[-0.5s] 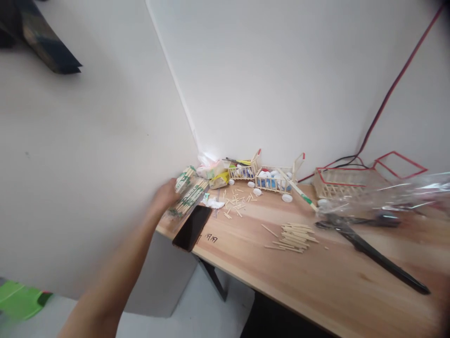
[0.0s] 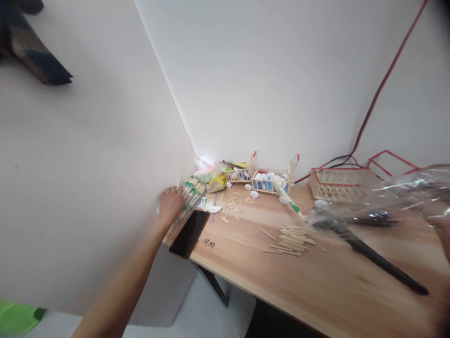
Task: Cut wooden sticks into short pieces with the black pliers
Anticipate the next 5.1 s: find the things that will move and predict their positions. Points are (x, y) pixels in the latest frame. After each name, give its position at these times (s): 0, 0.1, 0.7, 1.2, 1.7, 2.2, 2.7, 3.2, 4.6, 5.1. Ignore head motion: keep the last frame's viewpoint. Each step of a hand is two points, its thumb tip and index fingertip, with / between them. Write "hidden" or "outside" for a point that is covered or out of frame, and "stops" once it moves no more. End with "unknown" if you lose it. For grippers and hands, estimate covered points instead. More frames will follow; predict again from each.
clear plastic bag: hidden hidden (437, 205) (330, 332) (302, 318) (299, 335) (291, 320) (313, 288) hidden outside
pair of wooden chopsticks: hidden hidden (278, 186) (321, 216) (324, 224) (322, 236) (265, 205) (280, 197) (317, 165) (318, 167)
left hand: (187, 195)/(183, 190) (194, 194)/(191, 186) (285, 194)/(287, 201) (304, 241)/(308, 259) (309, 260)/(306, 268) (308, 279)/(305, 303) (266, 232)/(269, 244) (300, 232)/(297, 232) (309, 201)/(306, 205) (311, 203)/(308, 207)

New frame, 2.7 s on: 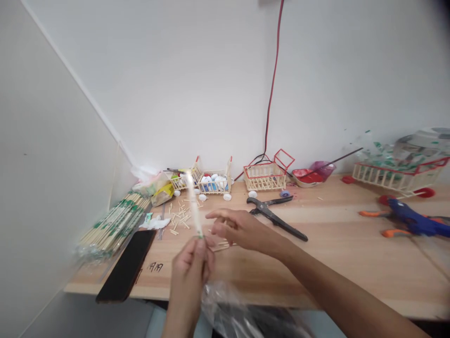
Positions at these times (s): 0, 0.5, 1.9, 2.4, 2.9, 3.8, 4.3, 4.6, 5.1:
clear plastic bag: (239, 312) (250, 272) (385, 141) (372, 147) (381, 152) stops
pair of wooden chopsticks: (195, 211) (199, 202) (230, 169) (232, 171) (240, 185) (240, 183) (214, 205) (170, 213) (195, 222)
clear and green chopstick wrappers: hidden hidden hidden hidden hidden hidden (231, 220) (230, 230) (249, 196)
left hand: (206, 236)/(212, 247) (231, 228)/(232, 228) (239, 197)/(239, 201) (241, 199)/(241, 202) (246, 202)/(250, 207) (248, 209)/(247, 221) (219, 200)/(226, 199) (159, 196)/(167, 208) (200, 226)/(208, 221)
right hand: (214, 229)/(207, 221) (244, 213)/(235, 213) (365, 149)/(374, 153) (360, 151)/(366, 153) unknown

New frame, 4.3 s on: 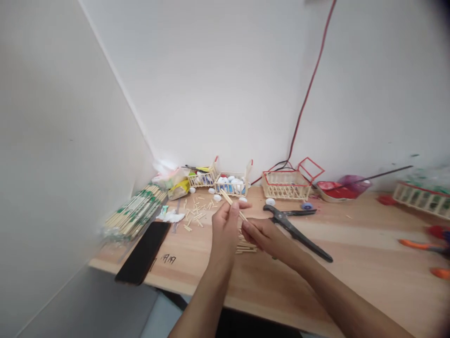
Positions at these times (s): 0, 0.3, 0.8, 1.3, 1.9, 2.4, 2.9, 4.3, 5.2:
pair of wooden chopsticks: (236, 208) (193, 210) (209, 221) (211, 232) (211, 232) (211, 232) (211, 232) (215, 221) (198, 214)
pair of wooden chopsticks: hidden hidden hidden hidden (157, 185) (264, 219) (252, 215) (214, 228) (198, 223)
clear and green chopstick wrappers: (247, 225) (246, 236) (270, 204) (266, 208) (276, 208) (283, 204) (276, 207) hidden (273, 210)
left hand: (238, 203)/(244, 203) (180, 192)/(186, 204) (213, 226)/(221, 221) (149, 202)/(148, 201) (157, 192)/(157, 196) (268, 230)/(270, 239) (257, 226)/(256, 237) (206, 240)/(202, 240) (187, 232)/(188, 235)
right hand: (244, 219)/(254, 239) (241, 232)/(255, 248) (259, 203)/(263, 211) (252, 208)/(253, 217) (261, 199)/(257, 209) (275, 194)/(265, 208) (260, 201)/(251, 205) unknown

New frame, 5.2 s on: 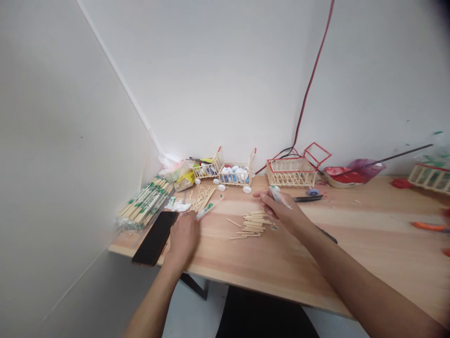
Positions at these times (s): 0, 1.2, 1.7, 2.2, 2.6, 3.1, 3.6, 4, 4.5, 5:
pair of wooden chopsticks: (204, 203) (200, 213) (200, 213) (200, 213) (200, 213) (200, 213) (200, 213) hidden hidden hidden
pair of wooden chopsticks: (205, 211) (216, 226) stops
pair of wooden chopsticks: hidden hidden hidden (197, 182) (261, 213) (271, 204) (266, 202) (253, 212) (244, 215) (197, 226)
pair of wooden chopsticks: hidden hidden hidden (192, 184) (254, 208) (247, 217) (247, 216) (216, 181) (210, 174) (196, 181)
clear and green chopstick wrappers: (277, 195) (283, 192) (282, 195) (290, 199) (287, 202) (285, 197) (275, 202) (261, 216) (254, 230) (262, 219)
left hand: (194, 219)/(195, 223) (149, 192)/(151, 195) (134, 190)/(137, 188) (199, 191)/(193, 192) (263, 225)/(254, 227) (260, 227)/(257, 237) (265, 218)/(260, 232) (235, 187)/(233, 194) (227, 179)/(219, 186) (198, 195)/(193, 198)
right hand: (259, 194)/(255, 197) (271, 182)/(273, 191) (269, 183)/(271, 191) (274, 180)/(263, 187) (269, 182)/(271, 195) (272, 183)/(276, 196) (259, 193)/(264, 205) (247, 208)/(251, 221) (244, 222)/(252, 237) (248, 208)/(252, 219)

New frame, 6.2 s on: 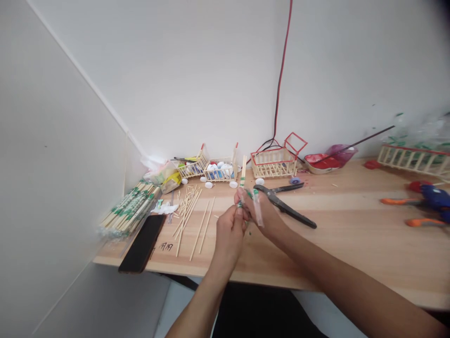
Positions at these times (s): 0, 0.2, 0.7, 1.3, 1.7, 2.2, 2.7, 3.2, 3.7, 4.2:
pair of wooden chopsticks: (242, 188) (239, 195) (207, 196) (185, 222) (188, 225) stops
pair of wooden chopsticks: hidden hidden hidden hidden hidden hidden hidden hidden (237, 211) (242, 200)
clear and green chopstick wrappers: (257, 205) (251, 210) (251, 221) (249, 218) (252, 202) (252, 194) (262, 203) (260, 204) (260, 191) (250, 198)
left hand: (244, 209)/(248, 225) (239, 210)/(234, 197) (190, 169)/(193, 179) (188, 186)/(188, 197) (251, 212)/(246, 197) (248, 208)/(248, 219) (169, 196)/(173, 195) (135, 198)/(134, 196) (240, 219)/(238, 225) (247, 208)/(243, 216)
right hand: (238, 188)/(237, 201) (232, 195)/(236, 208) (225, 215)/(233, 229) (236, 194)/(231, 203) (244, 182)/(241, 190) (252, 175)/(241, 179) (257, 170)/(260, 184) (251, 177)/(254, 188) (247, 177)/(243, 185) (236, 189)/(242, 200)

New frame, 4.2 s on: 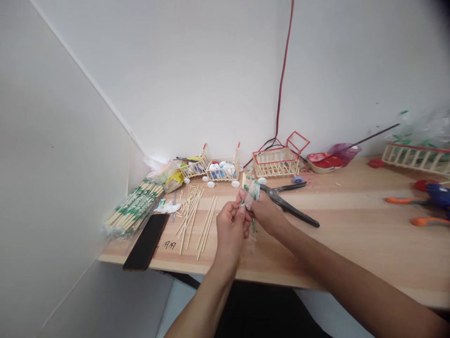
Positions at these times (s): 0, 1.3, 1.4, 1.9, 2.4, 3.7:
pair of wooden chopsticks: (245, 199) (190, 223) (195, 221) (195, 221) (195, 221) hidden
pair of wooden chopsticks: hidden hidden hidden hidden (170, 183) (230, 197)
clear and green chopstick wrappers: (252, 197) (261, 209) (260, 206) (262, 207) (262, 202) (248, 216)
left hand: (249, 207)/(245, 215) (191, 185)/(191, 194) (189, 183)/(190, 188) (144, 199)/(145, 200) (175, 187)/(178, 194) (222, 203)/(225, 201)
right hand: (238, 189)/(244, 199) (241, 184)/(241, 195) (240, 188)/(237, 192) (242, 192)/(234, 189) (247, 178)/(241, 186) (227, 212)/(240, 224)

